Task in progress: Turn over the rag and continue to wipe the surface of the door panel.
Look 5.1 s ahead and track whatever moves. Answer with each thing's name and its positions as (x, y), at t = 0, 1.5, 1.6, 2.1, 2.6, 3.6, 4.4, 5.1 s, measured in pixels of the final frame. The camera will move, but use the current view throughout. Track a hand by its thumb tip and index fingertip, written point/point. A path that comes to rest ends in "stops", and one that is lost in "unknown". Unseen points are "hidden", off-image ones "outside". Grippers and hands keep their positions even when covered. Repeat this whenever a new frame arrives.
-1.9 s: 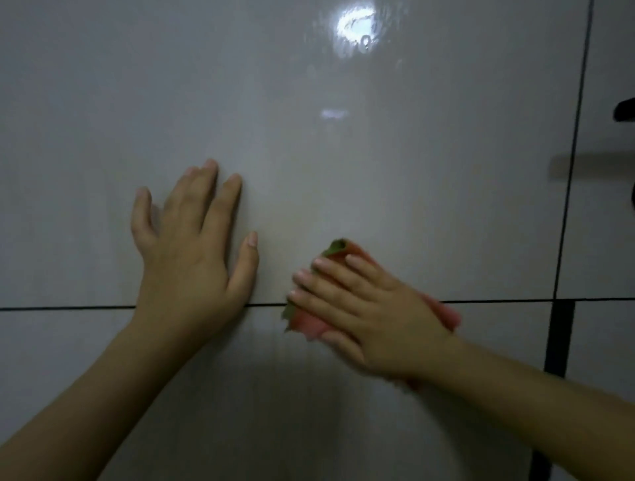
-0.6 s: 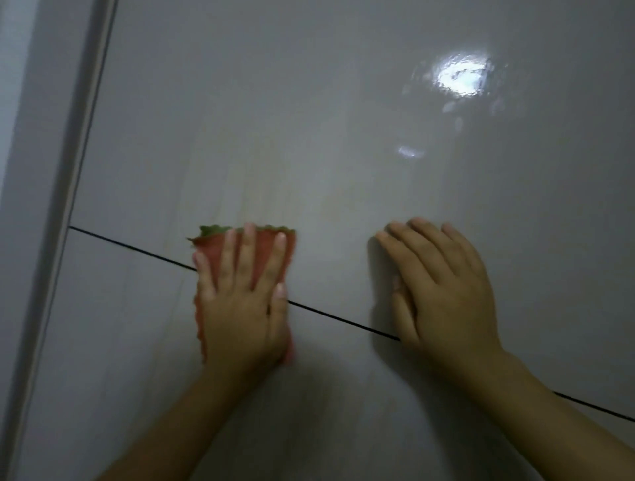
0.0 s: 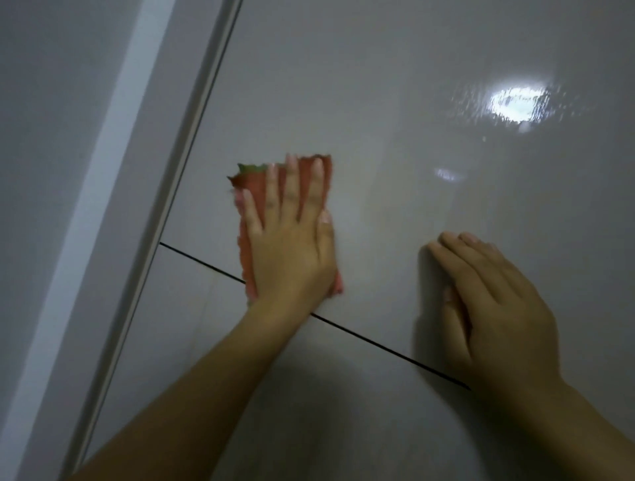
orange-red and green cleaning rag: (287, 228) (191, 303) (213, 385) (291, 385) (357, 394) (410, 415) outside outside
left hand: (323, 210)/(313, 157) (222, 284)/(213, 239) (253, 368)/(252, 318) (336, 385)/(338, 330) (409, 407)/(416, 350) (478, 445)/(493, 389) outside outside
right hand: (458, 288)/(440, 242) (302, 262)/(291, 228) (305, 263)/(294, 229) (380, 310)/(365, 279) (476, 359)/(457, 319) (560, 422)/(557, 371) outside outside

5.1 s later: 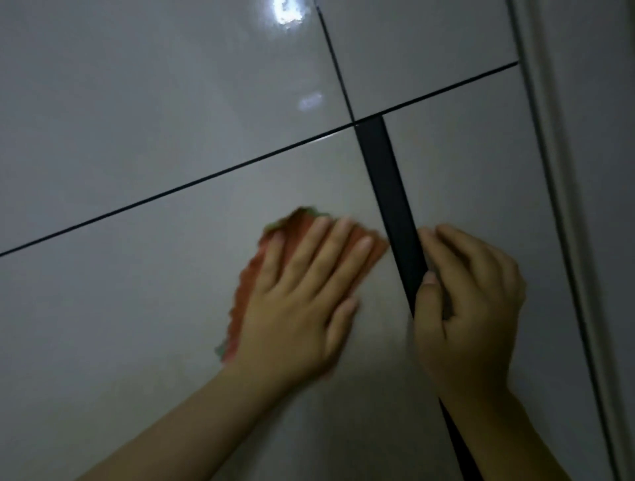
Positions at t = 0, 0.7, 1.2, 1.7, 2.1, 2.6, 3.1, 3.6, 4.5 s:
orange-red and green cleaning rag: (297, 292) (373, 246) (419, 294) (421, 397) (416, 328) (334, 248) (292, 216) (192, 259) (105, 382)
left hand: (351, 287)/(359, 232) (440, 249)/(459, 194) (482, 316)/(510, 265) (477, 430)/(506, 377) (477, 344)/(492, 288) (389, 252)/(390, 192) (342, 216)/(339, 154) (236, 246)/(219, 191) (150, 362)/(145, 311)
right hand: (437, 271)/(430, 230) (545, 268)/(535, 230) (599, 296)/(589, 257) (589, 353)/(582, 305) (524, 348)/(534, 302) (459, 354)/(471, 305) (425, 364)/(430, 311) (365, 377)/(357, 324) (240, 362)/(246, 307)

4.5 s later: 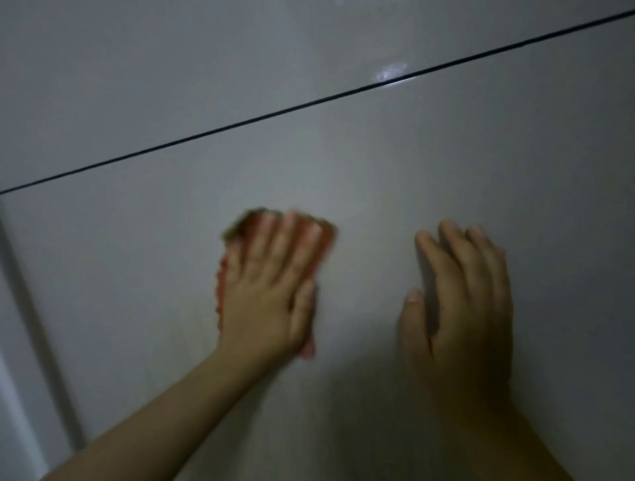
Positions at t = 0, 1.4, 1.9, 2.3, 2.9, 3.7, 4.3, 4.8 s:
orange-red and green cleaning rag: (272, 281) (130, 294) (97, 372) (99, 409) (188, 379) (211, 415) (281, 437) (362, 402)
left hand: (309, 272)/(315, 219) (151, 267)/(124, 229) (103, 346)/(68, 322) (107, 386)/(77, 364) (203, 359)/(182, 321) (225, 390)/(191, 362) (308, 418)/(291, 376) (397, 391)/(379, 342)
right hand: (420, 287)/(427, 232) (219, 298)/(210, 255) (203, 322)/(191, 279) (200, 345)/(192, 299) (243, 360)/(236, 307) (370, 371)/(345, 319) (369, 371)/(346, 321) (451, 366)/(417, 321)

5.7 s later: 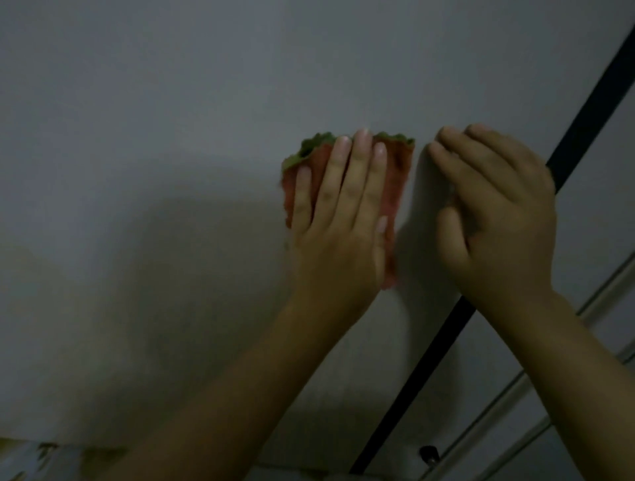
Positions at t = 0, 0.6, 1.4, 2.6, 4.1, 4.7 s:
orange-red and green cleaning rag: (343, 208) (350, 296) (258, 284) (471, 305) (383, 410) (398, 426)
left hand: (381, 206)/(367, 149) (369, 298)/(394, 258) (289, 288)/(290, 241) (491, 327)/(549, 304) (380, 435)/(430, 440) (399, 458)/(444, 465)
right hand: (461, 190)/(443, 140) (498, 224)/(484, 170) (431, 236)/(448, 170) (541, 349)/(566, 313) (496, 435)/(526, 389) (491, 432)/(525, 389)

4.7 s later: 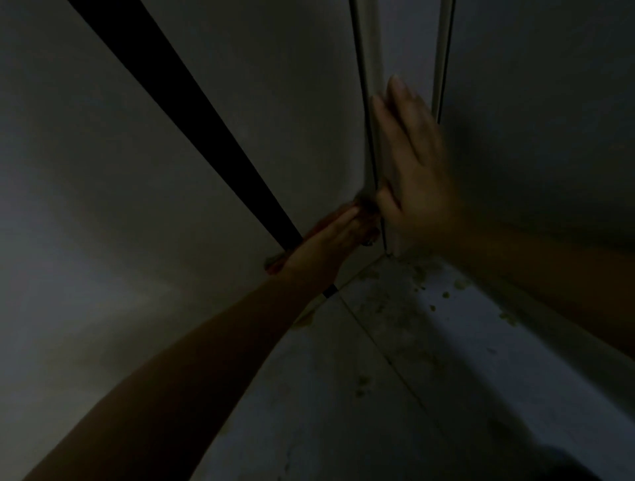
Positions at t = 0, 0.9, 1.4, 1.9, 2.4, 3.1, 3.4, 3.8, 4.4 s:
orange-red and green cleaning rag: (324, 238) (329, 269) (332, 275) (261, 310) (284, 288) (158, 282) (238, 283) (60, 243) (159, 287)
left hand: (345, 259)/(379, 234) (346, 283)/(377, 266) (346, 288)/(375, 266) (287, 322)/(314, 303) (316, 311)/(333, 276) (196, 271)/(193, 234) (261, 284)/(292, 254) (112, 228)/(47, 170) (189, 282)/(168, 240)
right hand: (384, 176)/(386, 95) (384, 168)/(384, 95) (384, 172)/(382, 95) (346, 214)/(322, 148) (341, 221)/(323, 160) (321, 235)/(317, 164) (322, 235)/(317, 163) (292, 255)/(264, 184) (262, 288)/(213, 222)

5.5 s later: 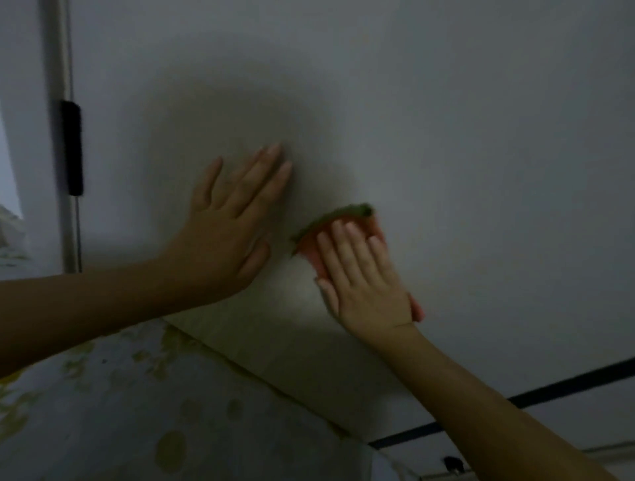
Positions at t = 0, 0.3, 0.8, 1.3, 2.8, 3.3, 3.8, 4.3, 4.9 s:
orange-red and green cleaning rag: (357, 266) (373, 208) (301, 105) (258, 74) (215, 284) (187, 294) (145, 277) (207, 310) (300, 356)
left hand: (270, 234)/(282, 162) (236, 211)/(219, 138) (165, 178)/(125, 127) (136, 172)/(107, 127) (97, 223)/(57, 187) (86, 225)/(41, 187) (85, 245)/(41, 191) (142, 258)/(84, 216) (189, 281)/(131, 249)
right hand: (324, 267)/(331, 222) (336, 207)/(365, 148) (259, 122)/(243, 47) (223, 103)/(190, 21) (204, 316)/(162, 305) (179, 321)/(139, 307) (120, 298)/(95, 289) (190, 334)/(163, 326) (292, 380)/(258, 374)

